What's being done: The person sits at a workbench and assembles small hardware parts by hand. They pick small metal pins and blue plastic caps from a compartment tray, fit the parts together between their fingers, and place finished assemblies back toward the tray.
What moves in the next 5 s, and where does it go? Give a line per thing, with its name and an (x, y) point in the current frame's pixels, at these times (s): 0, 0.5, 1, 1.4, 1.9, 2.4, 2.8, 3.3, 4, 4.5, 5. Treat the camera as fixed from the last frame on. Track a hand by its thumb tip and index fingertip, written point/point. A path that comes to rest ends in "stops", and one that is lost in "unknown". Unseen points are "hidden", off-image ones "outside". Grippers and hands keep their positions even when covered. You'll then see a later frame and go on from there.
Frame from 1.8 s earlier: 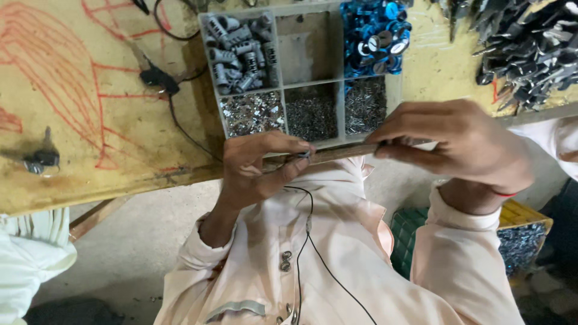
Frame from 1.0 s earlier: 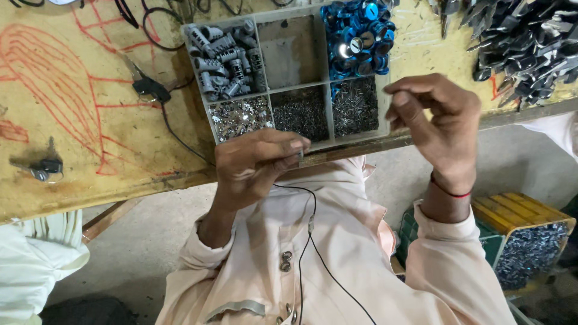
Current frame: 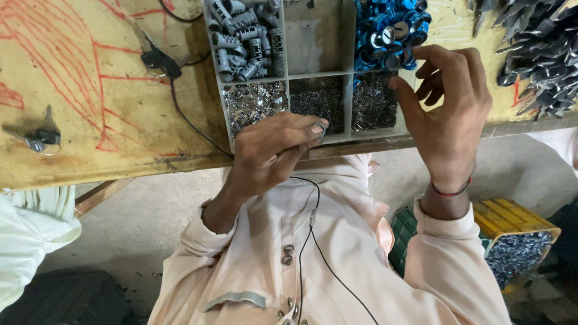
grey lock cylinder: (319, 129) (320, 129) (321, 130) (332, 142) (345, 147) (333, 137) (323, 130) (330, 129) (330, 132) hidden hidden
blue lock cap: hidden (405, 61) (398, 85) (344, 141) (353, 145) (340, 136) (327, 129) (335, 129) (336, 133) (348, 151) (362, 167)
pair of black-headed keys on a ring: hidden hidden hidden hidden hidden hidden hidden hidden hidden (379, 160) (363, 172)
left hand: (315, 141)/(315, 132) (313, 142)/(314, 133) (312, 143)/(313, 136) (321, 161)/(326, 147) (326, 170)/(330, 162) (345, 180)/(344, 161) (317, 137)/(312, 120) (323, 141)/(321, 123) (327, 147)/(326, 130) (335, 163)/(341, 141) (348, 179)/(352, 161)
right hand: (399, 80)/(418, 59) (396, 83)/(410, 65) (396, 91)/(405, 84) (350, 151)/(343, 131) (360, 150)/(358, 139) (344, 166)/(352, 139) (479, 24)/(492, 9) (493, 43)/(489, 31) (533, 58)/(512, 63) (379, 151)/(370, 134) (365, 178)/(352, 144)

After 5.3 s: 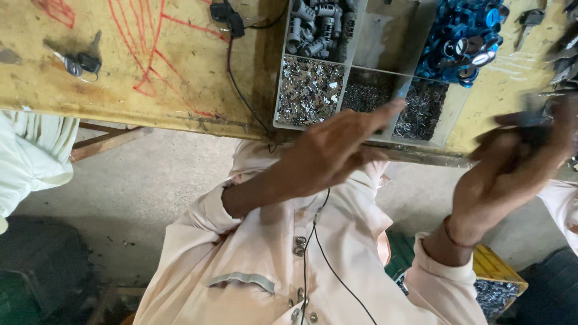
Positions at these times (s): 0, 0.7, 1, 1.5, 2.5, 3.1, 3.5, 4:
blue lock cap: (418, 143) (498, 79) stops
pair of black-headed keys on a ring: (533, 134) (483, 100) stops
tiny silver metal plate: hidden hidden hidden hidden (366, 132) (353, 132) (358, 133) (373, 143)
left hand: (382, 160)/(389, 115) (319, 118)/(309, 113) (316, 114)/(315, 103) (338, 127)/(351, 111) (346, 137)/(356, 123) (348, 135)/(349, 126) (352, 134)/(353, 127) (362, 143)/(367, 134)
right hand: (462, 143)/(491, 102) (357, 121)/(365, 115) (361, 115)/(365, 108) (370, 131)/(373, 127) (366, 133)/(362, 133) (399, 126)/(405, 121) (423, 116)/(430, 119) (375, 147)/(386, 143)

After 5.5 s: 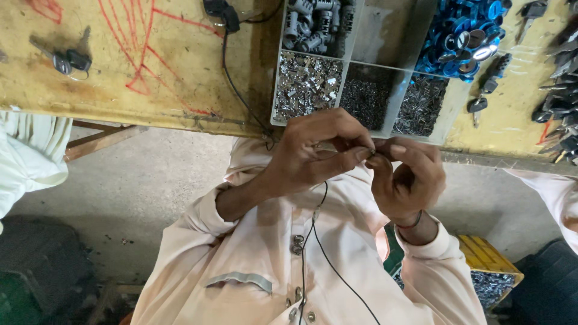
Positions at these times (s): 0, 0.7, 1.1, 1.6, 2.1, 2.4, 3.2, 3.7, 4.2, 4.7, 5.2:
grey lock cylinder: hidden hidden hidden hidden (365, 132) (367, 129) (373, 123) (366, 120) (365, 127) (365, 129) (368, 132)
blue lock cap: hidden hidden hidden hidden hidden hidden hidden hidden hidden (465, 60) (417, 126)
tiny silver metal plate: (372, 153) (351, 137) (351, 138) (341, 126) hidden hidden hidden hidden hidden hidden hidden
left hand: (359, 153)/(364, 143) (342, 138)/(348, 134) (343, 141)/(348, 137) (331, 127)/(340, 122) (350, 134)/(345, 130) (354, 133)/(345, 132) (368, 145)/(365, 121) (363, 128)/(365, 109) (359, 135)/(362, 121) (360, 138)/(364, 125) (358, 141)/(366, 133)
right hand: (370, 146)/(385, 145) (361, 5)/outside (372, 11)/(363, 7) (372, 61)/(370, 45) (360, 133)/(367, 112) (373, 127)/(368, 108) (375, 134)/(379, 106) (488, 101)/(491, 94) (488, 92)/(494, 77) (475, 81)/(481, 73) (415, 131)/(428, 113)

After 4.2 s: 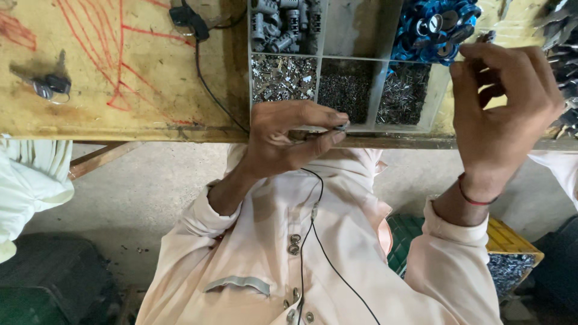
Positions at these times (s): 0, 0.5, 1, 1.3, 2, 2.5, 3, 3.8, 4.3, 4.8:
grey lock cylinder: (487, 37) (487, 37) (487, 37) (487, 37) (487, 37) (487, 37) (487, 37) (487, 37) (495, 78) hidden
blue lock cap: (482, 54) (482, 54) (482, 54) (482, 54) (482, 54) (482, 54) (482, 54) (482, 54) (506, 81) hidden
pair of black-headed keys on a ring: (468, 79) (468, 79) (468, 79) (468, 79) (468, 79) (468, 79) (468, 79) (468, 79) (519, 94) (423, 130)
grey lock cylinder: (341, 125) (342, 128) (346, 130) (349, 131) (346, 132) (349, 135) (345, 136) (338, 137) (340, 142) (354, 154)
blue lock cap: hidden (439, 47) (395, 120) (371, 127) (366, 125) (359, 135) (353, 147) (348, 138) (350, 143) (363, 153)
left hand: (337, 134)/(337, 121) (339, 137)/(340, 124) (338, 140)/(343, 132) (342, 150)/(348, 135) (334, 149)/(340, 137) (338, 156)/(341, 144) (345, 167)/(353, 153) (333, 138)/(347, 121) (349, 154)/(352, 129) (355, 156)/(362, 135)
right hand: (466, 77)/(470, 62) (452, 67)/(456, 59) (394, 125)/(405, 106) (372, 138)/(371, 118) (365, 138)/(367, 112) (370, 139)/(367, 126) (364, 149)/(370, 130) (463, 103)/(484, 91) (506, 111)/(523, 98) (403, 142)/(444, 138)

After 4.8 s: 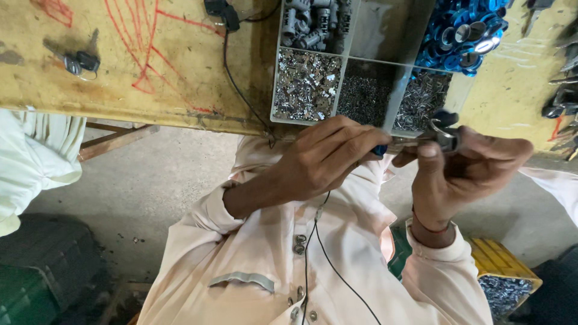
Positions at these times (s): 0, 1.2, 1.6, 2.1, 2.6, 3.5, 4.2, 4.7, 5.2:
blue lock cap: hidden (371, 112) (384, 111) hidden hidden hidden hidden hidden hidden
pair of black-headed keys on a ring: (443, 131) (390, 130) (411, 125) hidden hidden hidden hidden hidden hidden
grey lock cylinder: (372, 149) (355, 146) (356, 148) (351, 119) (348, 122) (367, 134) (354, 150) (362, 172) (369, 167)
blue lock cap: (381, 149) (364, 147) (366, 149) (361, 120) (358, 122) (377, 135) (364, 152) (370, 173) (378, 168)
black-headed key with ring: hidden hidden hidden hidden hidden (525, 136) (400, 157) (394, 172) (419, 145)
left hand: (372, 153)/(383, 131) (359, 153)/(363, 132) (359, 158)/(359, 140) (351, 131)/(356, 110) (352, 131)/(356, 109) (368, 145)/(378, 120) (357, 164)/(364, 139) (360, 181)/(364, 166) (372, 175)/(372, 159)
right hand: (420, 143)/(463, 141) (366, 172)/(419, 139) (418, 144)/(435, 111) unknown

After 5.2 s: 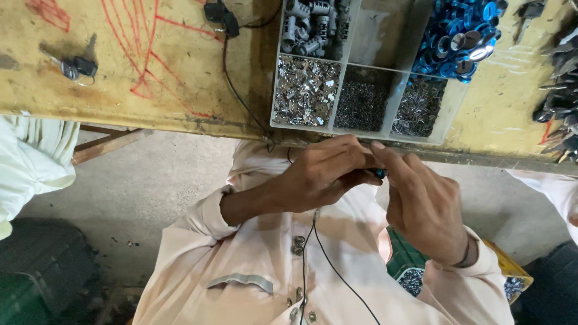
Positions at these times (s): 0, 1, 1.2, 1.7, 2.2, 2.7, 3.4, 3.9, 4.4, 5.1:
grey lock cylinder: (371, 172) (481, 68) stops
blue lock cap: (380, 172) (478, 79) stops
black-headed key with ring: (423, 147) (473, 92) stops
tiny silver metal plate: hidden hidden hidden hidden hidden (362, 122) (366, 131) (370, 131) (368, 129) (375, 133)
left hand: (375, 180)/(376, 164) (312, 115)/(306, 109) (311, 114)/(310, 98) (331, 119)/(332, 108) (337, 121)/(342, 105) (352, 126)/(356, 113) (359, 134)/(358, 120) (360, 135)/(363, 124) (360, 134)/(362, 124) (367, 139)/(369, 128)
right hand: (395, 172)/(385, 142) (352, 121)/(359, 114) (348, 118)/(359, 112) (347, 116)/(355, 108) (350, 115)/(356, 106) (380, 120)/(380, 118) (372, 131)/(380, 121) (381, 127)/(387, 110) (414, 119)/(424, 117) (417, 116)/(424, 113)

